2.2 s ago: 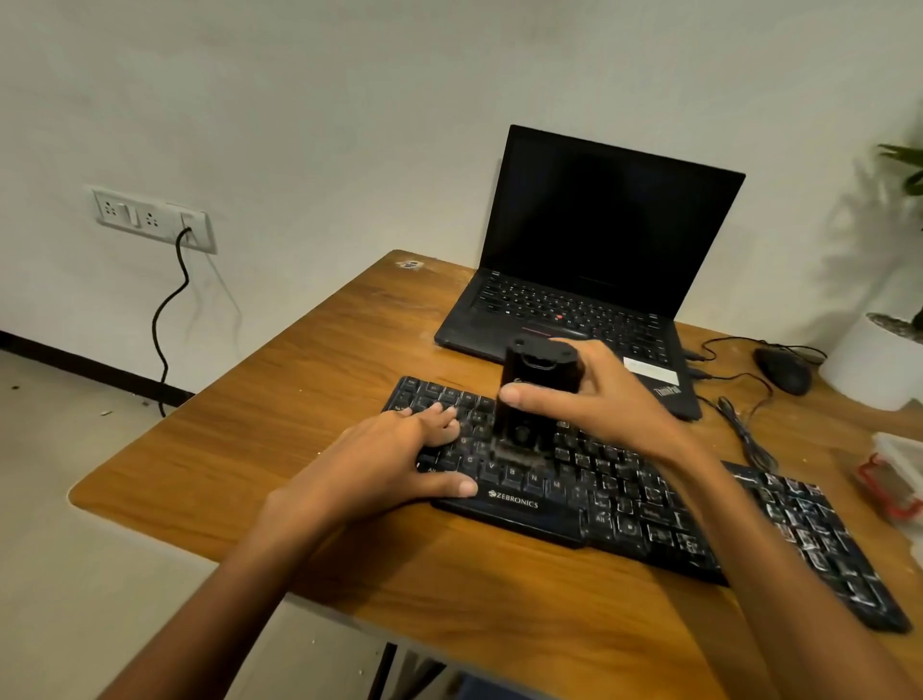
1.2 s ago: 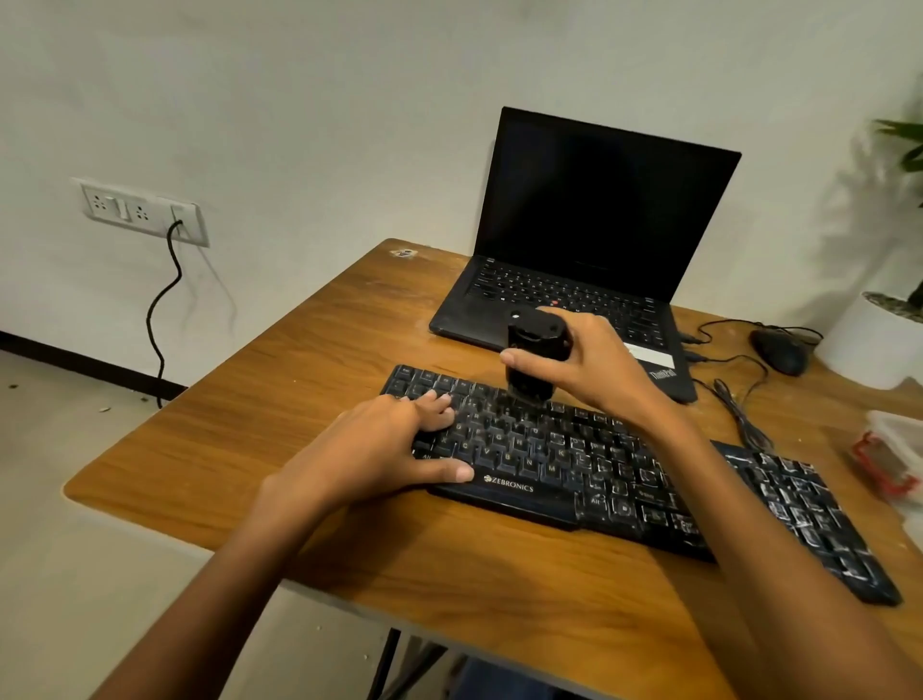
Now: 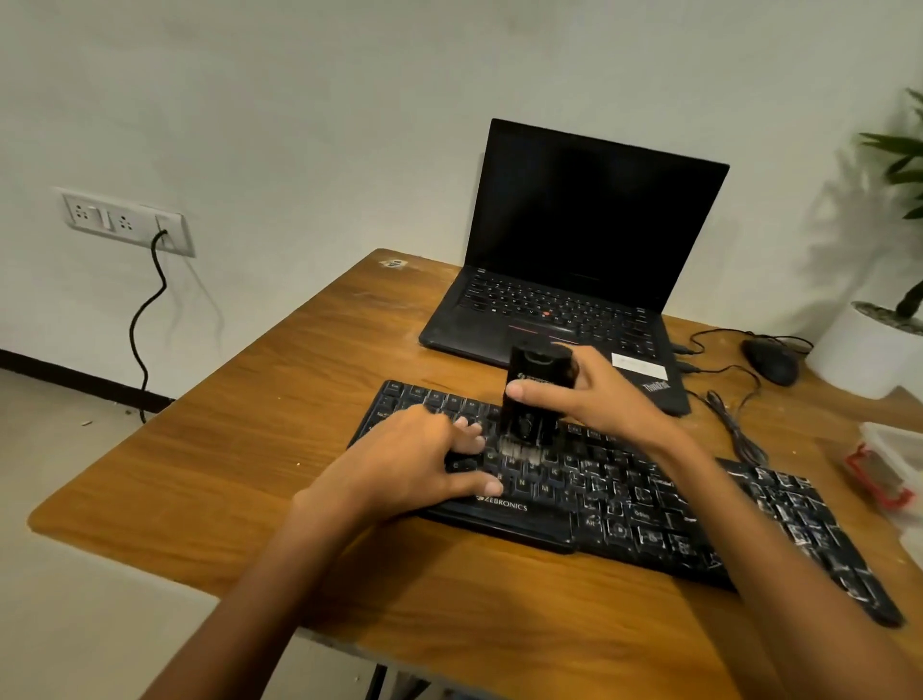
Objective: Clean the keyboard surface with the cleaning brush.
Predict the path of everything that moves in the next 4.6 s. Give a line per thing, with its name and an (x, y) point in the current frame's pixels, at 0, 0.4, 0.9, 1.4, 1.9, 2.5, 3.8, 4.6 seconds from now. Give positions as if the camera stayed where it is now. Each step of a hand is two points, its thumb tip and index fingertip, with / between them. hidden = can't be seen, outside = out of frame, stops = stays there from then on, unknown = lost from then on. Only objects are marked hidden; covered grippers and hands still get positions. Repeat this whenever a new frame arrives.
black cleaning brush: (534, 397) (529, 374) (528, 356) (572, 378) (578, 375) (487, 353) (675, 478) (629, 491)
left hand: (511, 487)/(496, 425) (508, 486)/(498, 427) (509, 484)/(494, 433) (524, 474)/(505, 412) (522, 473)/(503, 413) (520, 471)/(503, 416) (547, 542)/(534, 448) (532, 539)/(532, 453)
right hand: (509, 389)/(520, 386) (502, 377)/(516, 371) (497, 352)/(512, 346) (534, 378)/(545, 364) (543, 374)/(553, 361) (461, 351)/(474, 342) (643, 487)/(639, 462) (593, 507)/(584, 467)

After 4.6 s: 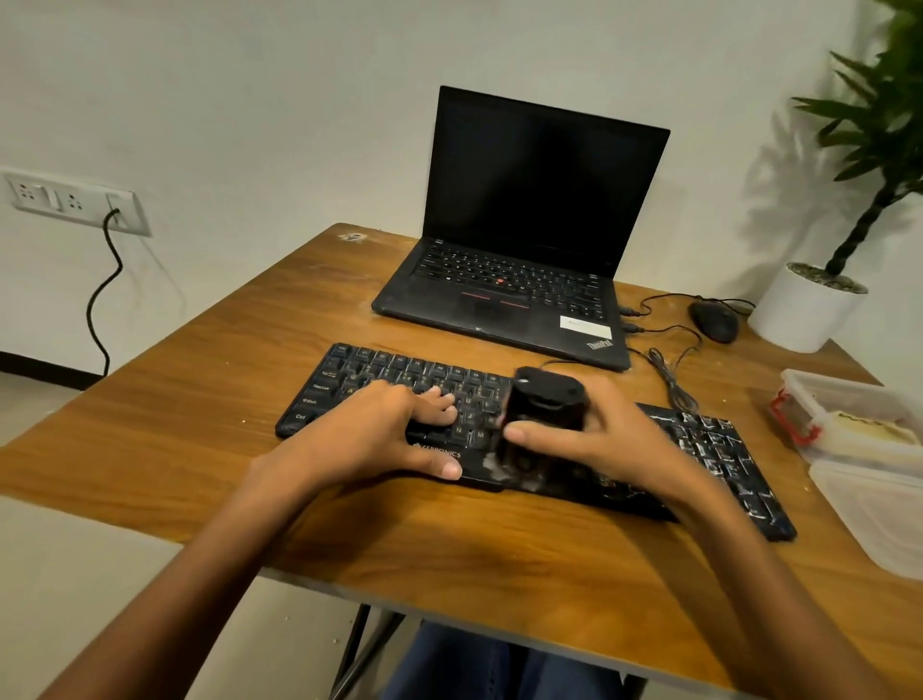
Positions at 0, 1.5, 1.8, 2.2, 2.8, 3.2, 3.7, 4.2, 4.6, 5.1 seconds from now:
black cleaning brush: (539, 421) (578, 406) (491, 386) (535, 391) (507, 380) (518, 365) (502, 355) (531, 362) (520, 334) (476, 338)
left hand: (463, 477)/(470, 403) (478, 464)/(478, 378) (478, 466)/(467, 414) (490, 461)/(481, 376) (490, 462)/(482, 380) (491, 459)/(480, 383) (484, 460)/(480, 386) (501, 457)/(492, 385) stops
right hand: (505, 437)/(502, 405) (544, 408)/(551, 392) (458, 399)/(460, 376) (507, 388)/(511, 370) (479, 374)/(483, 355) (489, 364)/(495, 348) (472, 356)/(479, 346) (501, 352)/(508, 338) (493, 334)/(503, 327) (447, 331)/(458, 324)

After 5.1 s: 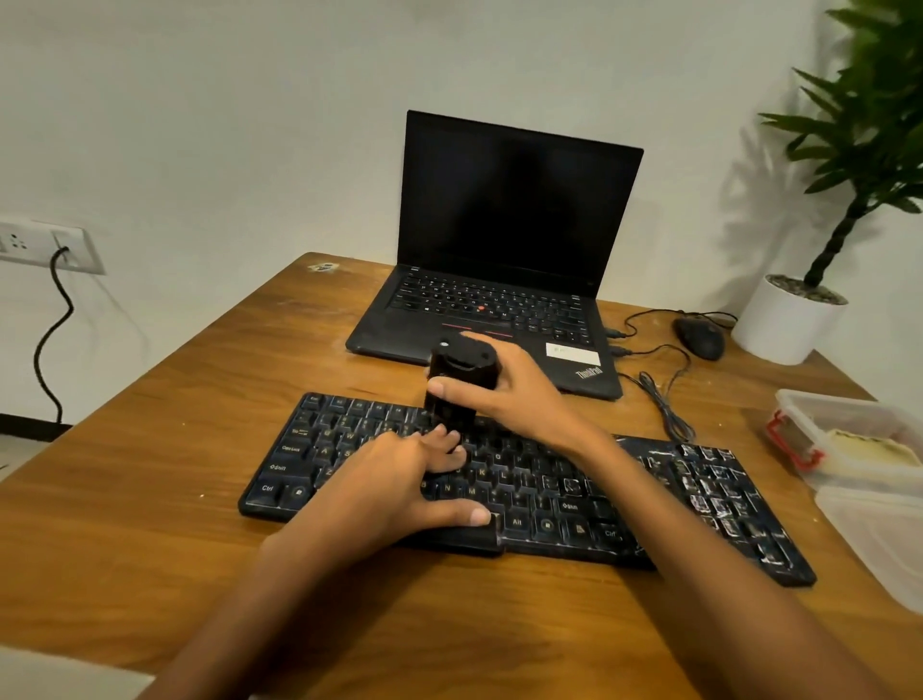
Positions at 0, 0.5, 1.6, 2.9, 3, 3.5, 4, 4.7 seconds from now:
black cleaning brush: (460, 384) (452, 386) (503, 369) (653, 488) (678, 480) (579, 463) (602, 413) (581, 457)
left hand: (496, 513)/(480, 433) (495, 513)/(480, 432) (493, 512)/(479, 434) (504, 541)/(500, 451) (508, 540)/(508, 454) (518, 541)/(527, 474) (524, 540)/(526, 457) (520, 519)/(517, 438)
right hand: (428, 380)/(439, 368) (421, 389)/(429, 376) (470, 363)/(477, 352) (613, 506)/(607, 470) (640, 498)/(634, 462) (552, 467)/(547, 435) (577, 410)/(569, 397) (547, 468)/(542, 440)

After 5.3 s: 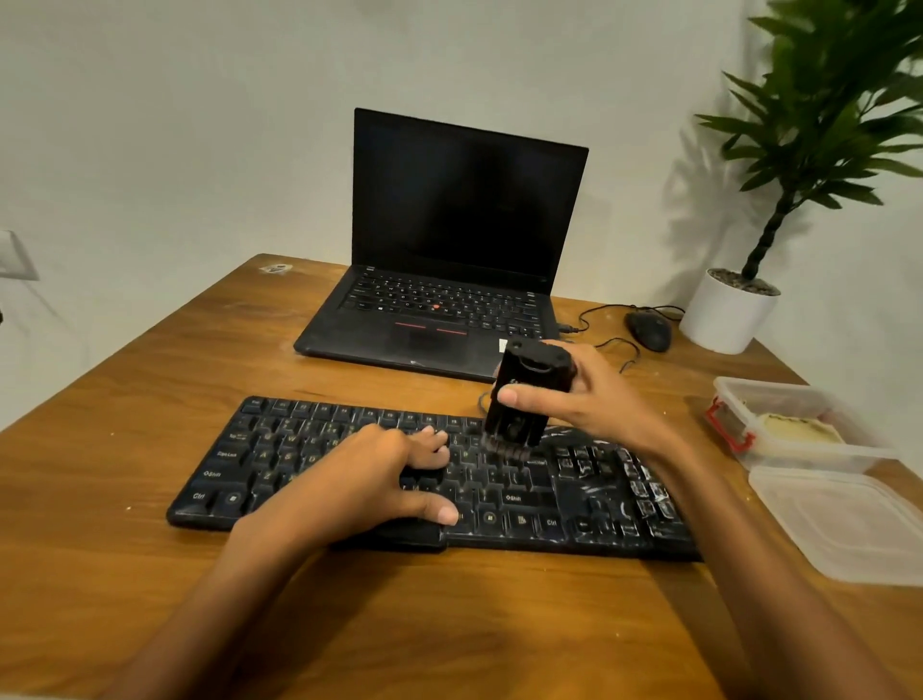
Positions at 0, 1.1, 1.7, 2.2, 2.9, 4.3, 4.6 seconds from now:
black cleaning brush: (525, 395) (531, 431) (565, 423) (522, 374) (473, 389) (522, 367) (514, 370)
left hand: (466, 516)/(462, 434) (466, 504)/(459, 416) (463, 508)/(458, 425) (466, 503)/(468, 428) stops
right hand: (498, 401)/(502, 383) (498, 449)/(496, 426) (537, 435)/(540, 418) (493, 379)/(501, 367) (448, 391)/(447, 372) (491, 372)/(502, 360) (488, 369)/(498, 362)

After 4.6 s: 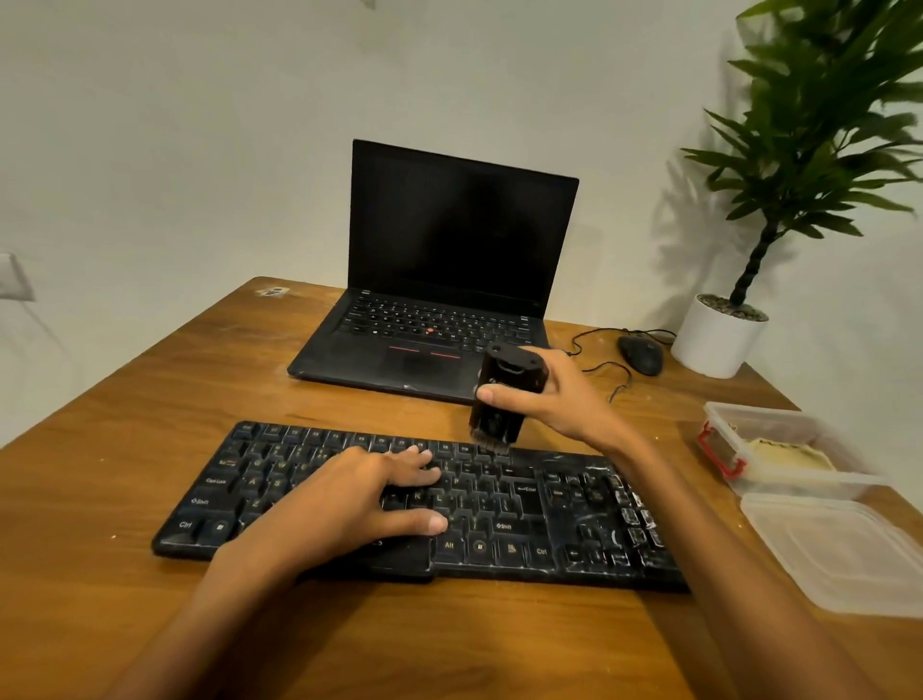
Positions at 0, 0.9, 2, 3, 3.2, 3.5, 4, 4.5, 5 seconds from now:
black cleaning brush: (505, 395) (687, 535) (641, 542) (609, 490) (696, 495) (593, 476) (614, 446) (600, 449) (615, 428)
left hand: (450, 528)/(456, 456) (533, 568)/(539, 504) (520, 559)/(534, 516) (560, 548)/(553, 468) (557, 549)/(548, 463) (560, 547)/(548, 471) (557, 550)/(544, 467) (555, 551)/(543, 471) (572, 536)/(552, 458)
right hand: (479, 395)/(489, 388) (655, 559)/(641, 524) (625, 552)/(594, 512) (583, 505)/(569, 470) (678, 507)/(651, 480) (568, 495)/(563, 466) (585, 458)/(582, 438) (571, 458)/(574, 441) (586, 436)/(579, 408)

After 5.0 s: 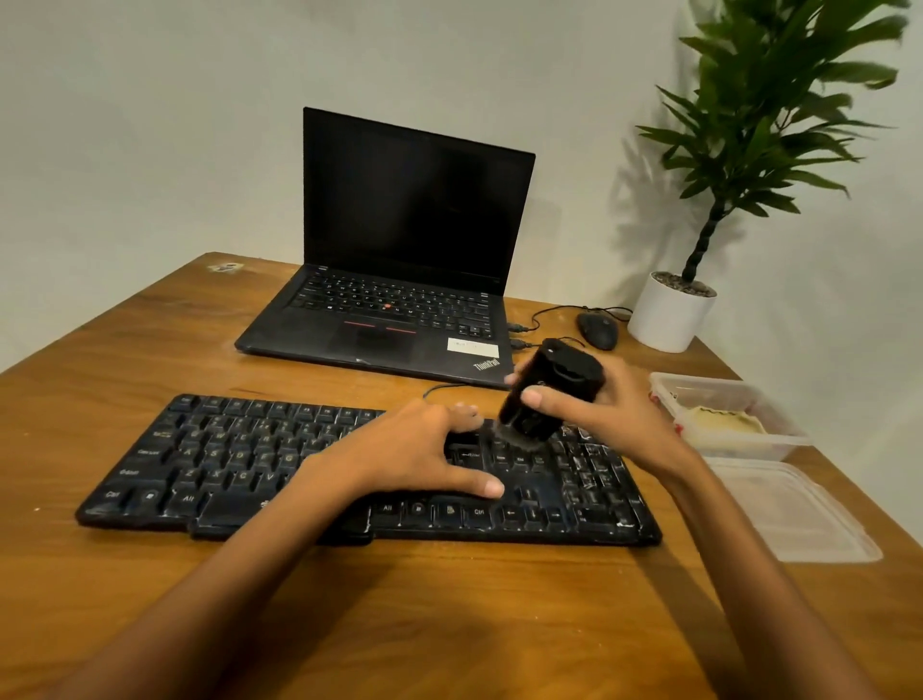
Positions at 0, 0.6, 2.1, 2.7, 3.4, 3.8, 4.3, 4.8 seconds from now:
black cleaning brush: (549, 393) (518, 424) (509, 380) (537, 398) (525, 368) (536, 387) (615, 440) (630, 473)
left hand: (507, 496)/(497, 426) (497, 494)/(484, 434) (500, 491)/(488, 407) (497, 495)/(479, 410) (498, 496)/(479, 406) (496, 496)/(476, 406) (555, 533)/(537, 434) (557, 553)/(559, 471)
right hand: (521, 400)/(517, 374) (489, 440)/(488, 414) (487, 385)/(480, 360) (520, 414)/(508, 390) (500, 376)/(495, 357) (514, 394)/(515, 380) (589, 447)/(576, 418) (602, 495)/(585, 455)

